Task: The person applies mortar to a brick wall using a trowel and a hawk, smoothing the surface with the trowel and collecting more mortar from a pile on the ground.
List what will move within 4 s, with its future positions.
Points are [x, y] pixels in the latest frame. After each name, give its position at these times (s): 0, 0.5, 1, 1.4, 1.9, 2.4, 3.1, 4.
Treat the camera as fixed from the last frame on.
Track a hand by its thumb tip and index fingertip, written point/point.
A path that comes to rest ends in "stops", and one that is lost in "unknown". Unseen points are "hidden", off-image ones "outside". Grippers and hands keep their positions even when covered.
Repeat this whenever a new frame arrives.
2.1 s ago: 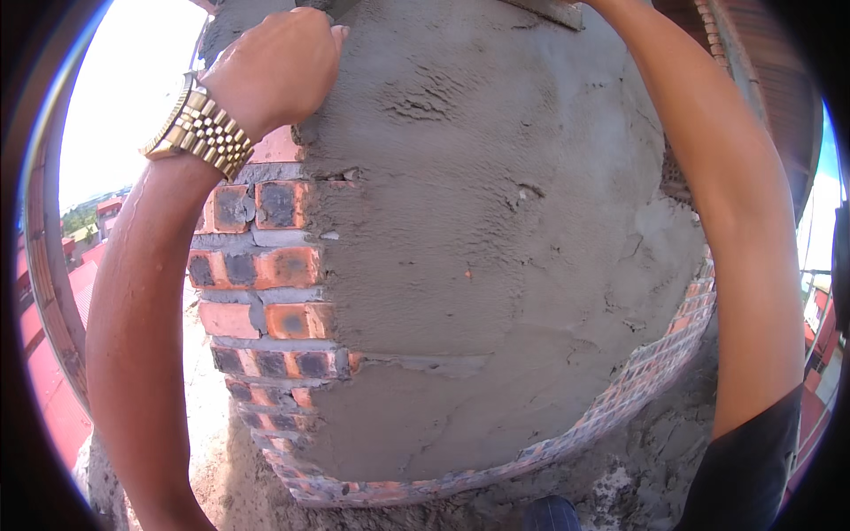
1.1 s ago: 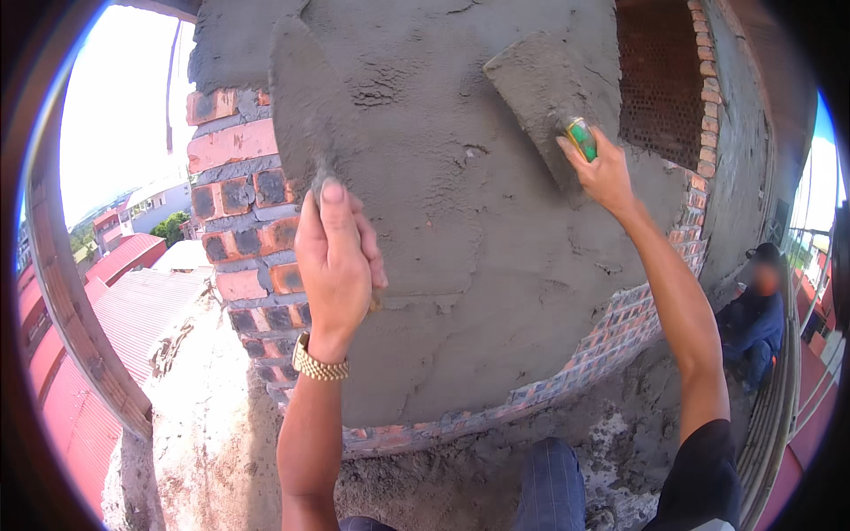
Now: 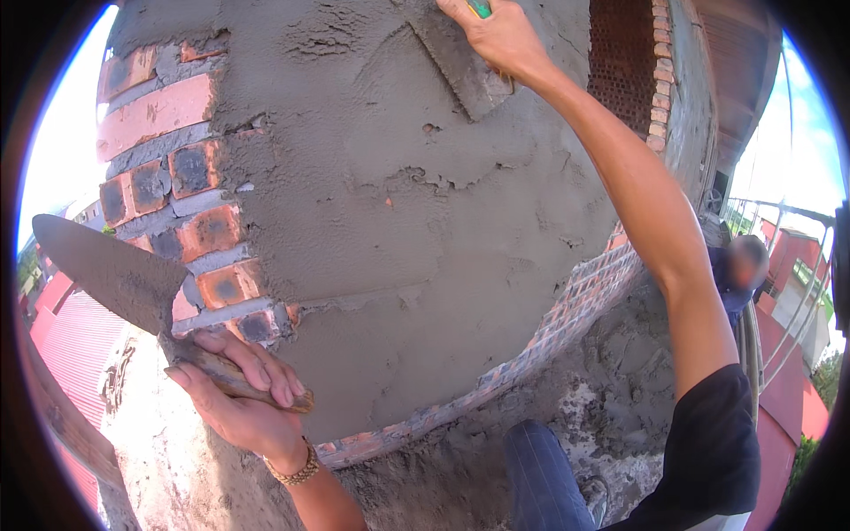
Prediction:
pointed steel trowel with wooden handle: [139, 292] [145, 293] [248, 252] [553, 302] [610, 414] [633, 378] [603, 413] [533, 321]
rectangular plastering float with green and yellow handle: [458, 46] [489, 247] [443, 273] [615, 364] [667, 451] [690, 414] [637, 477] [556, 337]
left hand: [169, 374]/[213, 330] [160, 373]/[222, 322] [266, 340]/[316, 313] [541, 339]/[525, 355] [603, 421]/[594, 433] [631, 386]/[617, 385] [603, 424]/[586, 428] [538, 369]/[502, 374]
right hand: [445, 9]/[463, 30] [502, 271]/[519, 258] [428, 301]/[452, 284] [622, 366]/[615, 382] [673, 448]/[666, 461] [678, 413]/[676, 426] [647, 487]/[646, 487] [569, 353]/[567, 336]

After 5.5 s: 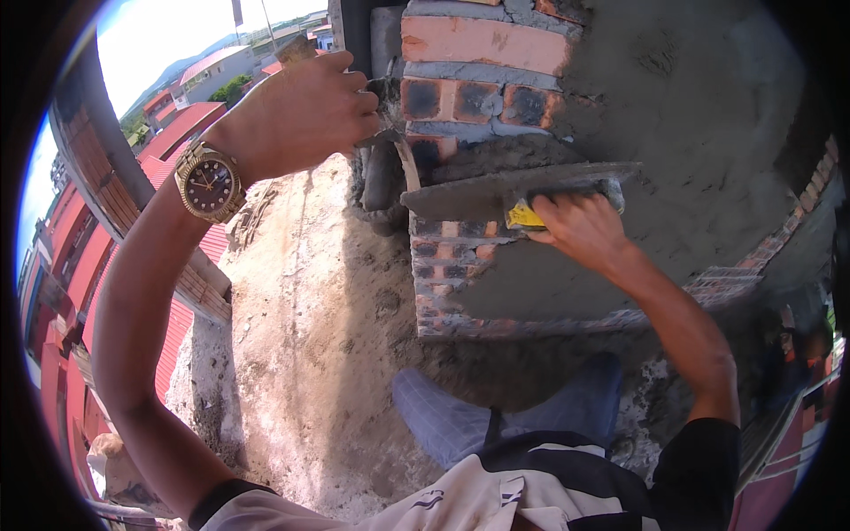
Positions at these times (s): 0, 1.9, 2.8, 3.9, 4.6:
pointed steel trowel with wooden handle: [396, 143] outside [393, 212] [624, 330] [654, 368]
rectangular plastering float with green and yellow handle: [525, 192] hidden [602, 78] [790, 149] [724, 317]
left hand: [342, 138]/[342, 123] outside/[362, 11] [383, 256]/[393, 270] [604, 344]/[600, 361] [650, 379]/[641, 382]

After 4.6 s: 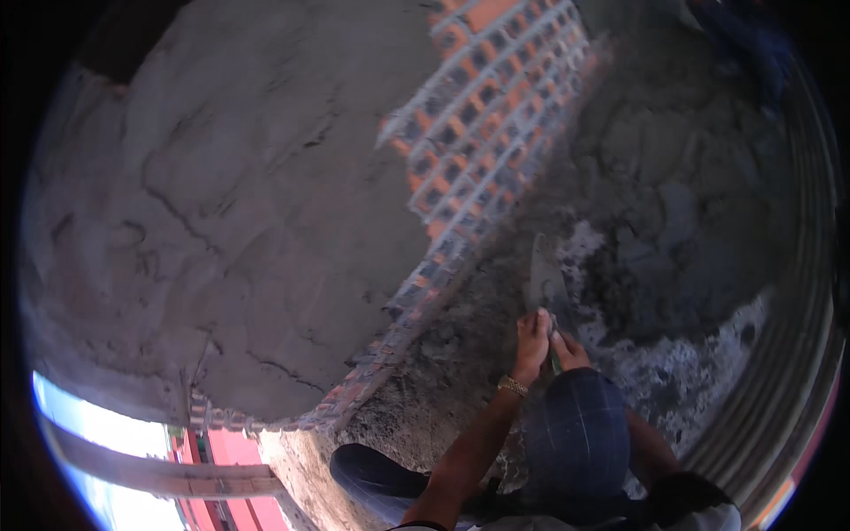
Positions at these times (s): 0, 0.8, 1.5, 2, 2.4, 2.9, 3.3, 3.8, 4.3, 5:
pointed steel trowel with wooden handle: [545, 285] [767, 209] [711, 310] [588, 278] [297, 416] [255, 409] [382, 375] [375, 396] [285, 419] [217, 416]
rectangular plastering float with green and yellow handle: [384, 232] [585, 346] [606, 310] [567, 296] [339, 413] [345, 462] [323, 431] [265, 427] [238, 428] [187, 411]
left hand: [542, 312]/[548, 315] [576, 339]/[583, 350] [603, 289]/[610, 313] [528, 289]/[559, 278] [320, 414]/[327, 385] [343, 467]/[343, 450] [316, 440]/[321, 428] [259, 438]/[272, 434] [226, 439]/[238, 432] [180, 435]/[184, 425]
right hand: [560, 330]/[551, 328] [770, 233]/[778, 250] [701, 351]/[705, 367] [599, 315]/[609, 315] [321, 418]/[331, 404] [266, 425]/[270, 412] [396, 401]/[412, 403] [388, 414]/[405, 403] [293, 418]/[293, 400] [229, 412]/[233, 397]

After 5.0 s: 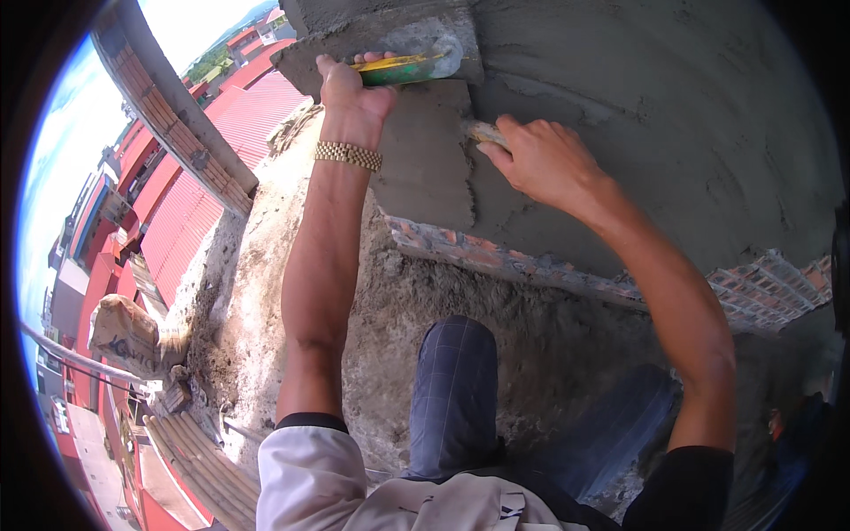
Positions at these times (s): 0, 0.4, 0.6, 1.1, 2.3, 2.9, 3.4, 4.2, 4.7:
pointed steel trowel with wooden handle: [452, 122] [584, 105] [673, 157] [402, 217] outside [291, 51] [361, 144] [502, 57] [413, 229]
rectangular plastering float with green and yellow handle: [382, 56] [355, 201] [350, 263] [347, 363] [318, 458] [312, 459] [311, 458] [307, 447] [315, 455]
left hand: [316, 61]/[350, 60] outside outside [348, 364]/[331, 372] [313, 455]/[310, 466] [310, 454]/[307, 467] [305, 454]/[303, 468] [311, 445]/[307, 455] [309, 450]/[306, 464]
right hand: [492, 148]/[514, 144] [619, 148]/[633, 149] [671, 235]/[679, 218] [472, 272]/[476, 244] outside [318, 52]/[303, 46] [409, 153]/[406, 141] [559, 115]/[557, 74] [443, 258]/[451, 236]

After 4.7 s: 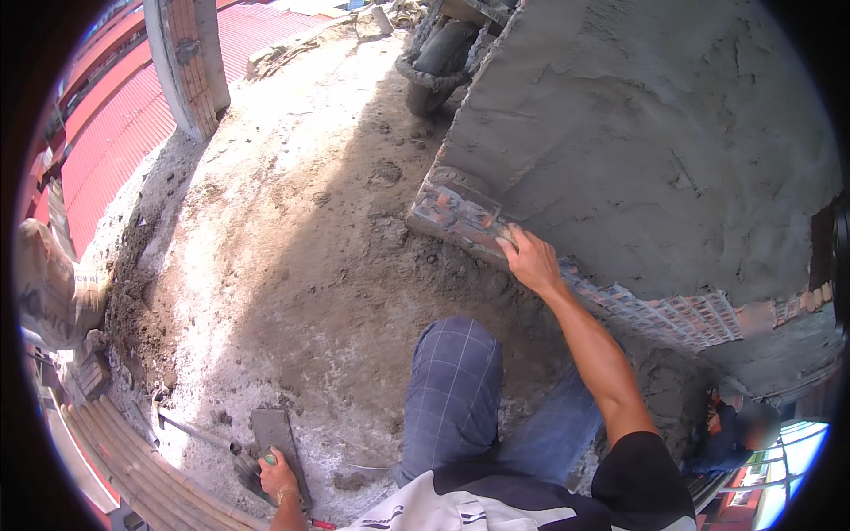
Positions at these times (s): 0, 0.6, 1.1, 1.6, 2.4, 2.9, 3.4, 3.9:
pointed steel trowel with wooden handle: [471, 206] [520, 118] [449, 158] [484, 188] [650, 300] [618, 389] [637, 389] [607, 477]
rectangular plastering float with green and yellow handle: [279, 454] [276, 454] [279, 454] [272, 454] [342, 269] [586, 215] [665, 351] [573, 374]
left hand: [273, 449]/[268, 465] [270, 449]/[267, 465] [273, 448]/[268, 466] [275, 452]/[262, 461] [330, 266]/[325, 259] [587, 202]/[576, 206] [668, 351]/[657, 340] [589, 362]/[574, 371]
right hand: [503, 243]/[511, 224] [558, 152]/[564, 157] [442, 194]/[441, 205] [512, 219]/[518, 210] [648, 337]/[644, 332] [612, 416]/[606, 419] [627, 411]/[616, 414] [594, 485]/[586, 489]

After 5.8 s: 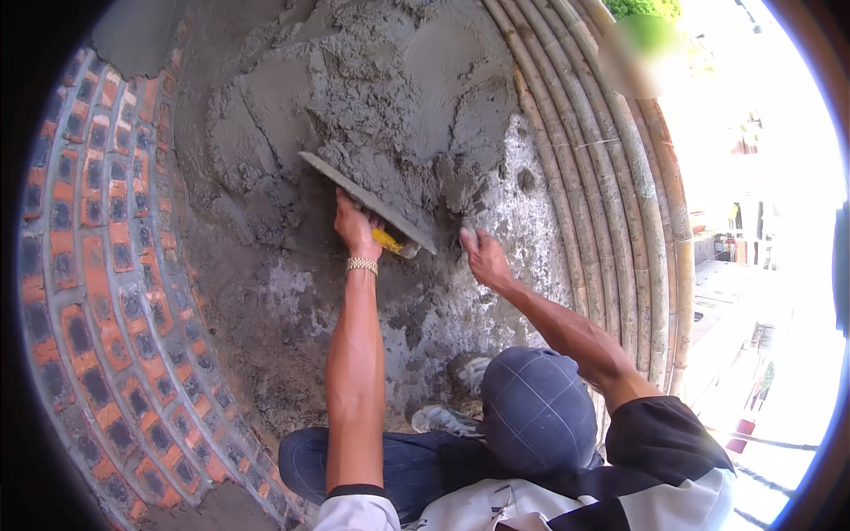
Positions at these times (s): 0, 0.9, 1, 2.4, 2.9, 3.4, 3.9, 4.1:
pointed steel trowel with wooden handle: [458, 206] [449, 39] [434, 40] [208, 143] [281, 151] [348, 127] hidden hidden
rectangular plastering float with green and yellow handle: [369, 206] [309, 244] [305, 225] [395, 63] [436, 93] [406, 134] [190, 89] [71, 110]
left hand: [339, 187]/[362, 193] [275, 242]/[303, 248] [272, 225]/[300, 231] [243, 159]/[219, 191] [305, 178]/[292, 206] [357, 159]/[337, 187] unknown
right hand: [460, 230]/[468, 241] [465, 58]/[475, 72] [448, 63]/[460, 72] [398, 66]/[397, 87] [454, 114]/[443, 104] [423, 142]/[405, 136] [228, 76]/[223, 75] [103, 85]/[115, 66]

